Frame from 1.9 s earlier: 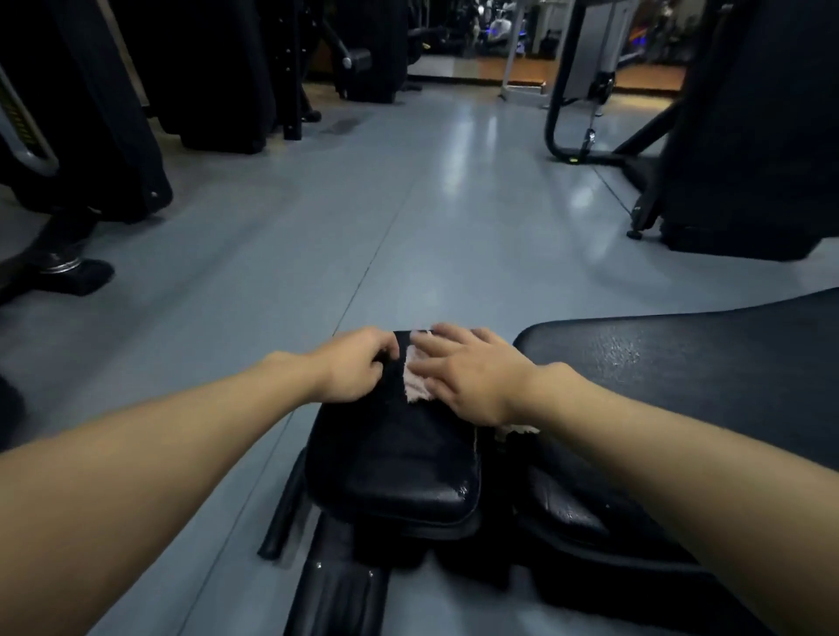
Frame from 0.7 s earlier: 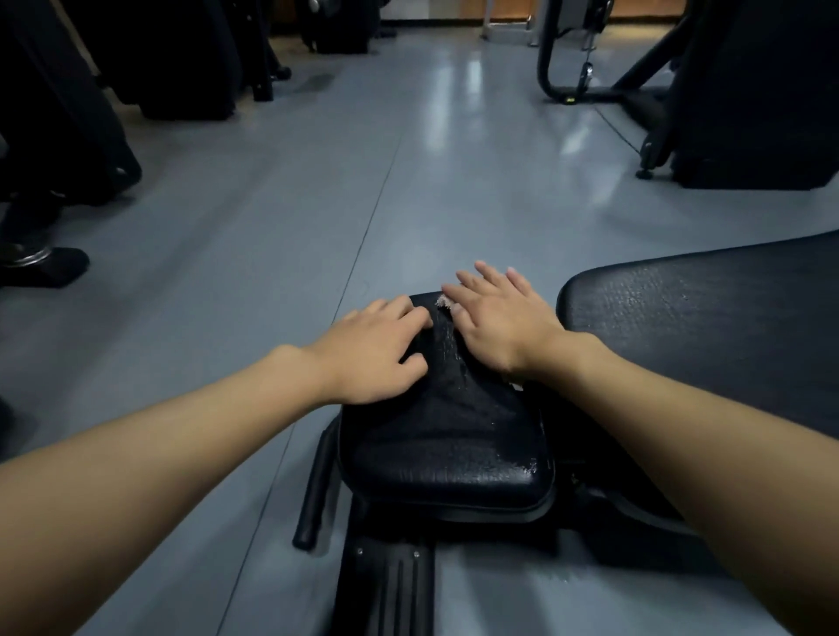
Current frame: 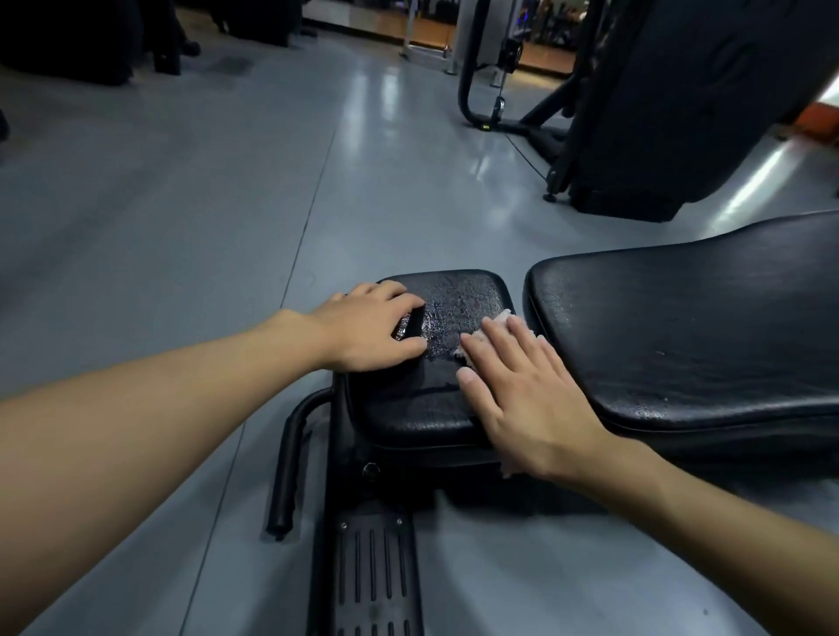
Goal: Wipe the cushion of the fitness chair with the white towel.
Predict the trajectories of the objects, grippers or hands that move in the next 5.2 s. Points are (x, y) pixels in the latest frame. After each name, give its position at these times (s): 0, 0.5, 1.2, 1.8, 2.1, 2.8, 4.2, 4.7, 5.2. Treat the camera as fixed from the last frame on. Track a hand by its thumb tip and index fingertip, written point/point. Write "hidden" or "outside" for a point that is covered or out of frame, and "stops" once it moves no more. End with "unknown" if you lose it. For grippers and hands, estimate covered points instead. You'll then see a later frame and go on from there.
small white towel: (493, 338) (469, 332) (490, 330) (468, 344) (449, 338) (460, 357) (409, 349) (423, 385) (405, 355)
left hand: (427, 339)/(423, 296) (418, 356)/(415, 300) (417, 357)/(413, 303) (396, 373)/(389, 312) (388, 375)/(386, 311) (388, 374)/(387, 313) (367, 428)/(352, 325) (367, 430)/(355, 325) (359, 439)/(353, 326)
right hand: (466, 373)/(460, 332) (431, 273)/(435, 271) (443, 374)/(449, 337) (410, 313)/(413, 290) (399, 284)/(402, 273) (416, 417)/(427, 379) (368, 405)/(377, 363) (357, 341)/(356, 305) (349, 307)/(349, 295)

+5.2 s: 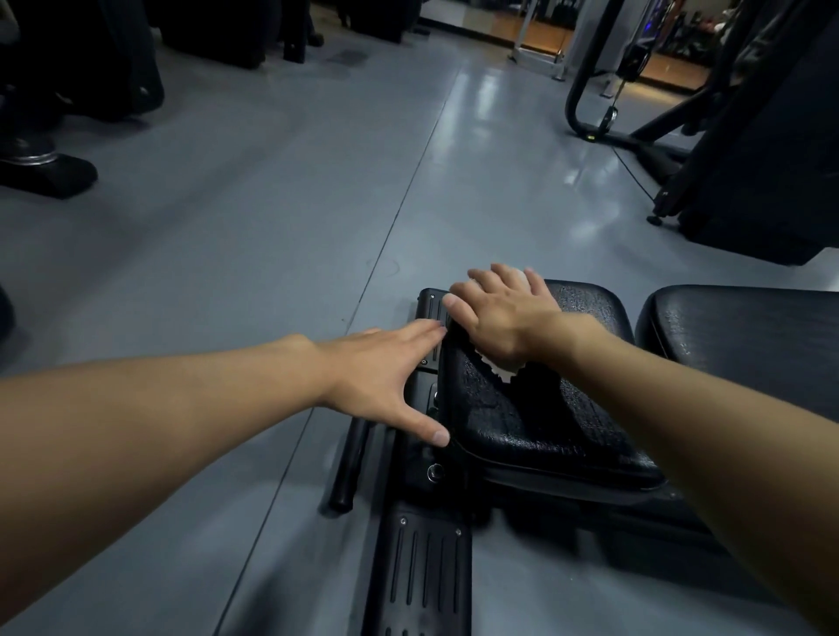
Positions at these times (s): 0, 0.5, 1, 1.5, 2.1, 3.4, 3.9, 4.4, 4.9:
small white towel: (498, 362) (487, 380) (492, 362) (572, 352) (511, 326) (579, 339) (556, 337) (524, 348) (498, 360)
left hand: (449, 441)/(452, 322) (442, 426)/(444, 301) (467, 441)/(464, 314) stops
right hand: (451, 302)/(448, 289) (463, 457)/(448, 413) (459, 298)/(455, 282) (549, 289)/(547, 273) (479, 313)/(470, 284) (539, 335)/(529, 305) (569, 352)/(556, 326) (523, 318)/(521, 313) (487, 362)/(471, 333)

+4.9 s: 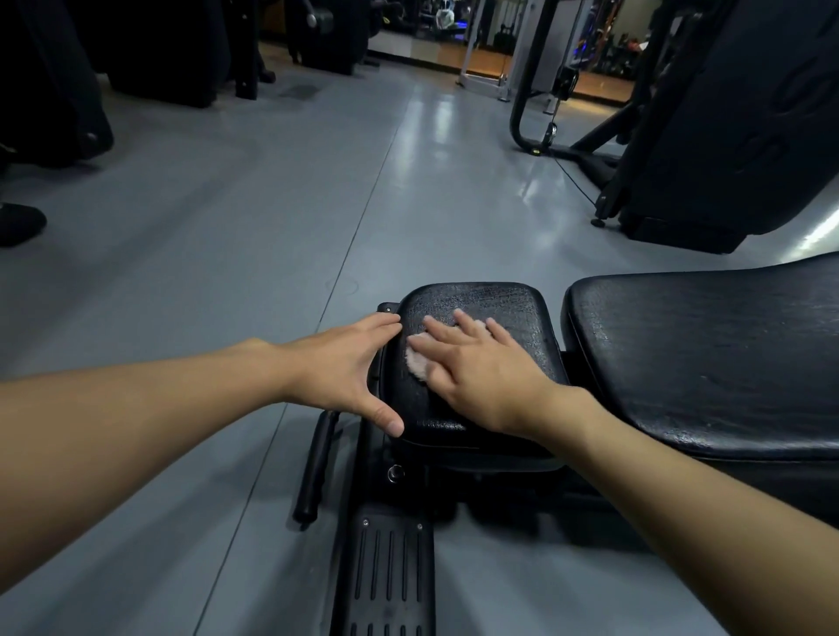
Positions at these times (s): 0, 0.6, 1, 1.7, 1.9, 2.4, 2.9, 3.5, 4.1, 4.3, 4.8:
small white towel: (430, 357) (472, 370) (503, 379) (489, 405) (500, 401) (511, 379) (526, 362) (534, 358) (531, 324) (525, 302) (538, 377)
left hand: (406, 430)/(404, 317) (402, 435)/(406, 324) (407, 436)/(413, 318) (475, 412)/(458, 316) (475, 421)/(469, 328) (488, 367)/(469, 342) (478, 361)/(469, 343) (476, 356)/(469, 342) (489, 370)/(483, 334) stops
right hand: (417, 359)/(407, 336) (385, 386)/(380, 363) (499, 389)/(477, 355) (485, 427)/(469, 397) (506, 403)/(486, 374) (523, 377)/(516, 373) (522, 367)/(537, 332) (537, 365)/(541, 332) (519, 335)/(531, 301) (518, 314)/(523, 291) (535, 388)/(526, 343)

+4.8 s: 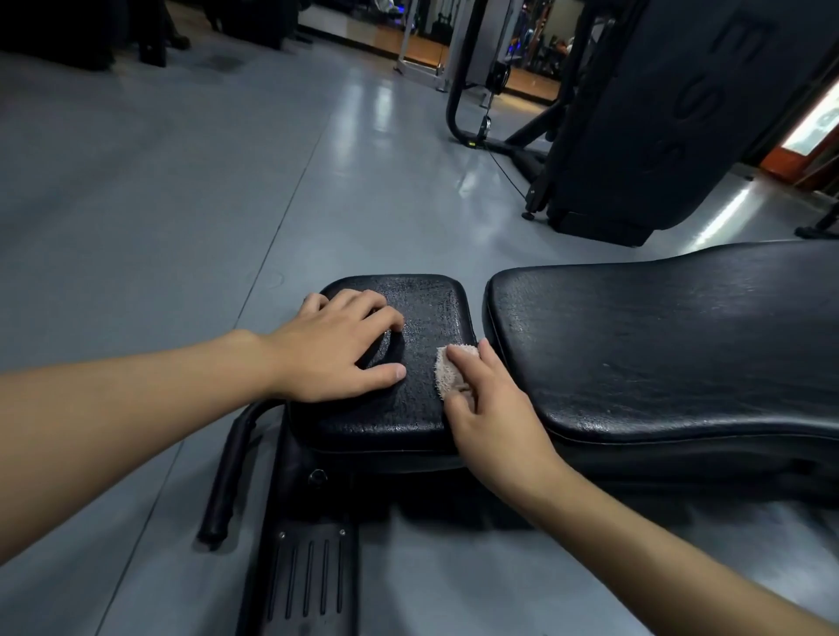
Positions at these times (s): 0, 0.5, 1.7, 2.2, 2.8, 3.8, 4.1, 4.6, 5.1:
small white towel: (454, 372) (434, 289) (424, 279) (405, 274) (365, 276) hidden hidden hidden hidden
left hand: (406, 368)/(400, 331) (402, 369)/(400, 329) (393, 366)/(397, 324) (379, 366)/(383, 314) (350, 374)/(365, 314) (343, 373)/(360, 317) (345, 372)/(361, 317) (327, 388)/(346, 325) (315, 396)/(336, 329)
right hand: (450, 383)/(442, 338) (439, 291)/(437, 301) (427, 282)/(428, 292) (401, 270)/(411, 271) (363, 269)/(361, 274) (406, 264)/(419, 287) (347, 267)/(360, 288) (373, 263)/(388, 282) (350, 266)/(364, 286)

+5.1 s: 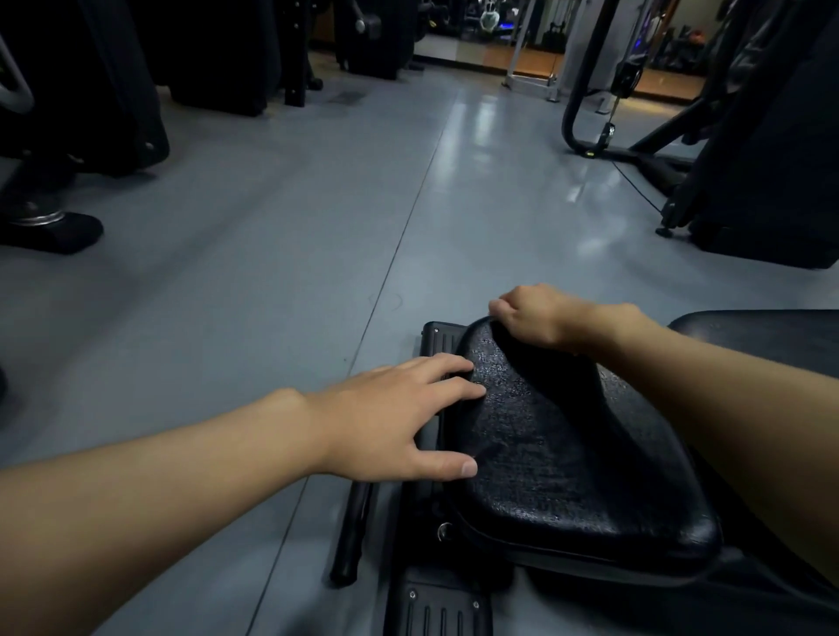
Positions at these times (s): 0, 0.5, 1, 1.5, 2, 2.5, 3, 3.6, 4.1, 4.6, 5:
small white towel: hidden hidden (436, 414) (494, 375) (491, 371) (478, 351) (472, 424) (470, 357) (460, 426) (468, 387) (480, 328)
left hand: (476, 462)/(492, 380) (392, 381)/(414, 370) (461, 324)/(479, 320) (509, 376)/(495, 327) (536, 380)/(476, 351) (513, 358)/(462, 319) (484, 419)/(443, 379) (501, 345)/(460, 316) (471, 417)/(425, 375) (465, 368)/(442, 348) (528, 330)/(497, 304)
right hand: (494, 301)/(504, 322) (434, 343)/(453, 358) (448, 424)/(424, 395) (552, 337)/(537, 311) (556, 340)/(546, 315) (556, 340)/(542, 316) (562, 337)/(548, 316) (557, 338)/(541, 313) (556, 343)/(542, 315) (554, 347)/(553, 293) (554, 345)/(555, 291)

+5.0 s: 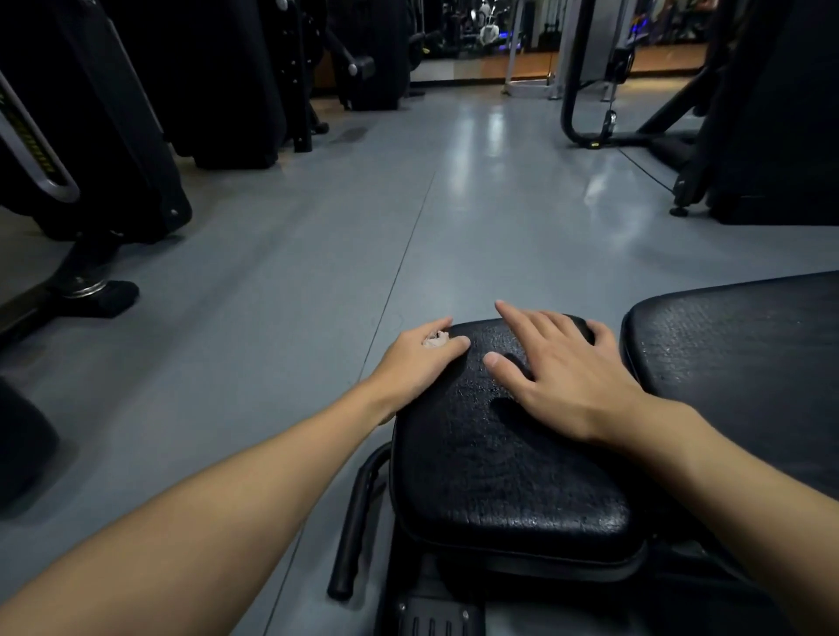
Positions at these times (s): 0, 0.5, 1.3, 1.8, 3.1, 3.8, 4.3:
small white towel: (437, 340) (430, 464) (482, 472) (492, 482) (477, 523) (553, 529) (532, 534)
left hand: (476, 337)/(456, 314) (451, 456)/(456, 396) (468, 483)/(458, 431) (485, 479)/(486, 426) (469, 552)/(481, 444) (544, 568)/(540, 432) (551, 564)/(532, 427)
right hand: (490, 348)/(497, 296) (499, 351)/(503, 305) (522, 449)/(531, 376) (485, 483)/(495, 380) (606, 347)/(565, 336) (642, 335)/(589, 331) (633, 338)/(584, 332)

